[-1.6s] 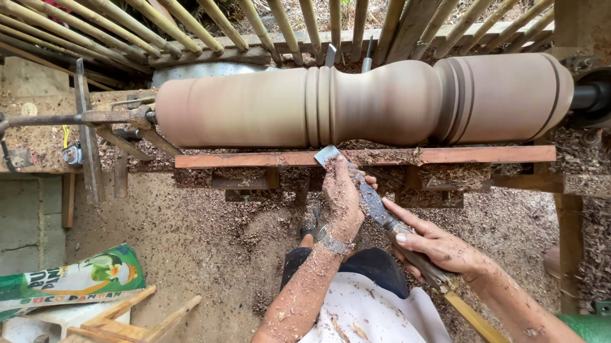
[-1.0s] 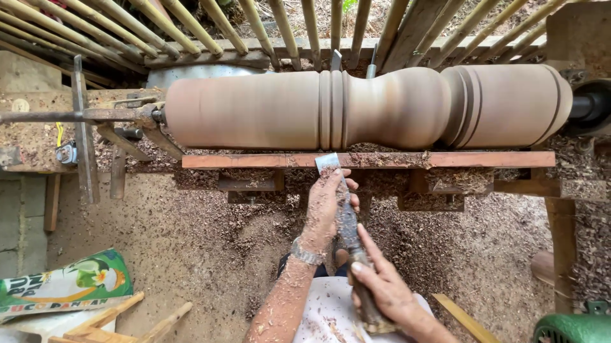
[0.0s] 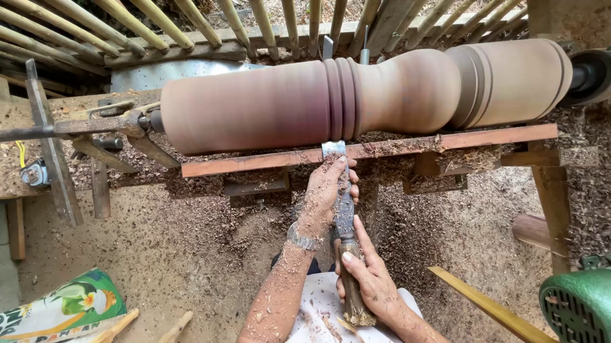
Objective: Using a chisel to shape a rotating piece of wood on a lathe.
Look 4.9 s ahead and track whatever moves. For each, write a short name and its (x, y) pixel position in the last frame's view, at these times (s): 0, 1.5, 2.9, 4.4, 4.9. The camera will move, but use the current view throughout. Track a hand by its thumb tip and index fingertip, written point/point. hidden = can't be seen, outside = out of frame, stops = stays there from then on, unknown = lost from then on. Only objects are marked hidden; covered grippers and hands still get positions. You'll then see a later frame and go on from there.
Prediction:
wide flat chisel with wooden handle: (345, 229) (359, 224) (379, 219) (398, 203) (400, 200)
right hand: (347, 256)/(355, 217) (369, 254)/(369, 213) (395, 243)/(382, 204) (423, 223)/(399, 189) (426, 217)/(399, 185)

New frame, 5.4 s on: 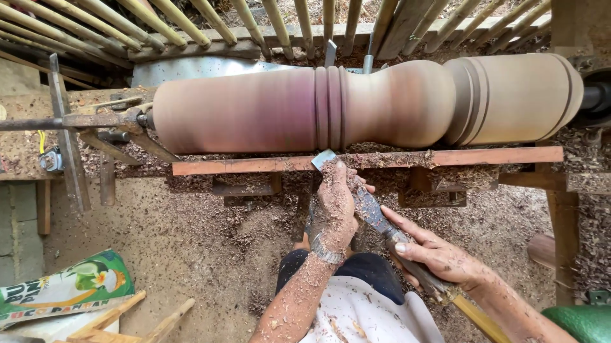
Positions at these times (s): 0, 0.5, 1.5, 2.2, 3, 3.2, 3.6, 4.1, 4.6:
wide flat chisel with wooden handle: (379, 222) (375, 228) (360, 234) (352, 244) (355, 239) (353, 239) (350, 239) (338, 239) (329, 237)
left hand: (338, 164)/(352, 172) (342, 165)/(356, 171) (340, 169)/(355, 174) (351, 178)/(364, 177) (355, 171)/(365, 172) (354, 172)/(365, 172) (353, 172)/(364, 171) (349, 174)/(361, 173) (344, 172)/(356, 172)
right hand: (398, 248)/(383, 209) (388, 254)/(380, 214) (368, 264)/(370, 223) (348, 275)/(366, 233) (352, 265)/(368, 227) (350, 267)/(366, 229) (345, 265)/(364, 227) (330, 263)/(355, 232) (319, 263)/(346, 231)

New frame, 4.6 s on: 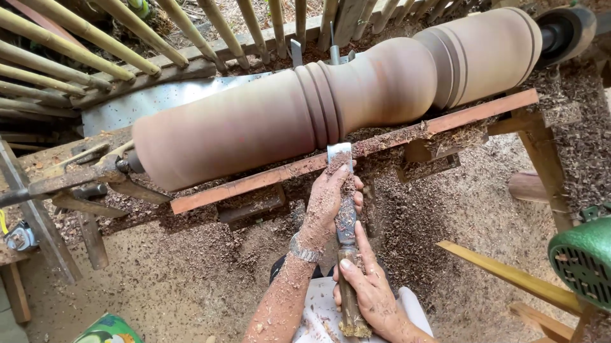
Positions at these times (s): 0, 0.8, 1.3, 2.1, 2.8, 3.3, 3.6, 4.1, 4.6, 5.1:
wide flat chisel with wooden handle: (347, 235) (332, 236) (320, 237) (304, 234) (297, 233) (296, 232) (298, 233) (309, 238) (317, 238) (326, 240)
left hand: (343, 167)/(353, 164) (342, 170)/(352, 170) (338, 171)/(348, 173) (328, 173)/(345, 173) (326, 173)/(343, 175) (325, 172)/(341, 173) (326, 172)/(342, 172) (331, 170)/(347, 168) (334, 170)/(349, 165) (336, 169)/(349, 162)
right hand: (346, 263)/(360, 224) (326, 264)/(348, 226) (310, 265)/(338, 232) (282, 263)/(322, 227) (274, 261)/(317, 229) (272, 259)/(315, 228) (276, 261)/(318, 227) (291, 268)/(329, 229) (302, 270)/(334, 230) (315, 272)/(341, 229)

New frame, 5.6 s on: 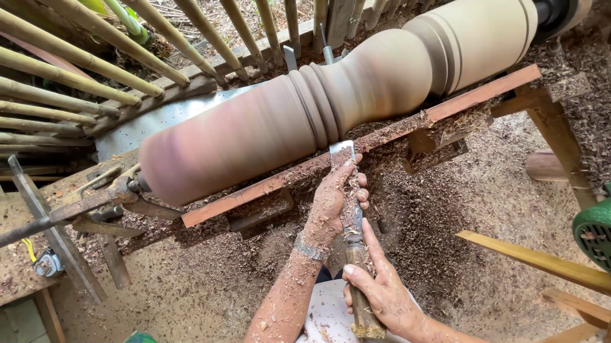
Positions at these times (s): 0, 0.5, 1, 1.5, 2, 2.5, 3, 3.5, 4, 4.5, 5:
wide flat chisel with wooden handle: (353, 235) (366, 233) (377, 229) (384, 226) (382, 227) (384, 225) (393, 222) (401, 215) (407, 206) (413, 200) (418, 193)
right hand: (346, 269)/(366, 220) (365, 266)/(376, 215) (379, 263)/(385, 213) (389, 258)/(392, 208) (392, 259)/(388, 210) (400, 259)/(391, 210) (409, 252)/(395, 205) (425, 246)/(402, 199) (433, 234)/(407, 192) (444, 224)/(409, 186) (449, 211)/(412, 179)

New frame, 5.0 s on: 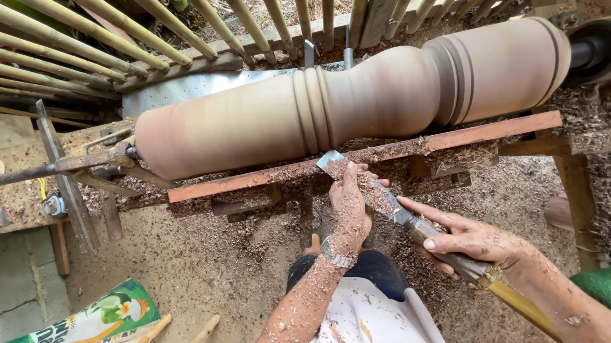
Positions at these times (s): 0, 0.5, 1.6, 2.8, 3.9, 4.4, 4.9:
wide flat chisel with wooden handle: (402, 216) (406, 212) (401, 217) (386, 234) (417, 228) (382, 239) (357, 249)
left hand: (349, 166)/(365, 168) (349, 164)/(366, 169) (359, 163)/(372, 163) (361, 168)/(372, 166) (358, 110)/(331, 78) (341, 174)/(336, 164) (346, 180)/(361, 182)
right hand: (424, 243)/(401, 200) (429, 238)/(405, 194) (425, 250)/(406, 203) (391, 268)/(391, 219) (406, 273)/(435, 224) (382, 283)/(397, 232) (351, 287)/(370, 238)

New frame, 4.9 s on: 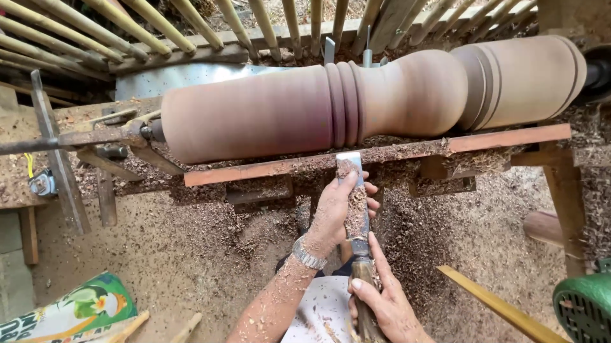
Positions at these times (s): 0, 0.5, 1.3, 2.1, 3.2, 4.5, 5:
wide flat chisel with wooden handle: (359, 243) (358, 241) (349, 239) (335, 239) (314, 235) (298, 230) (295, 226)
left hand: (351, 173)/(365, 177) (355, 170)/(367, 168) (355, 170)/(366, 169) (353, 172)/(363, 171) (345, 174)/(357, 173) (336, 171)/(353, 176) (333, 175)/(349, 178)
right hand: (354, 279)/(371, 232) (351, 273)/(371, 228) (340, 274)/(363, 228) (321, 273)/(351, 231) (293, 265)/(332, 232) (274, 255)/(318, 231) (265, 251)/(314, 228)

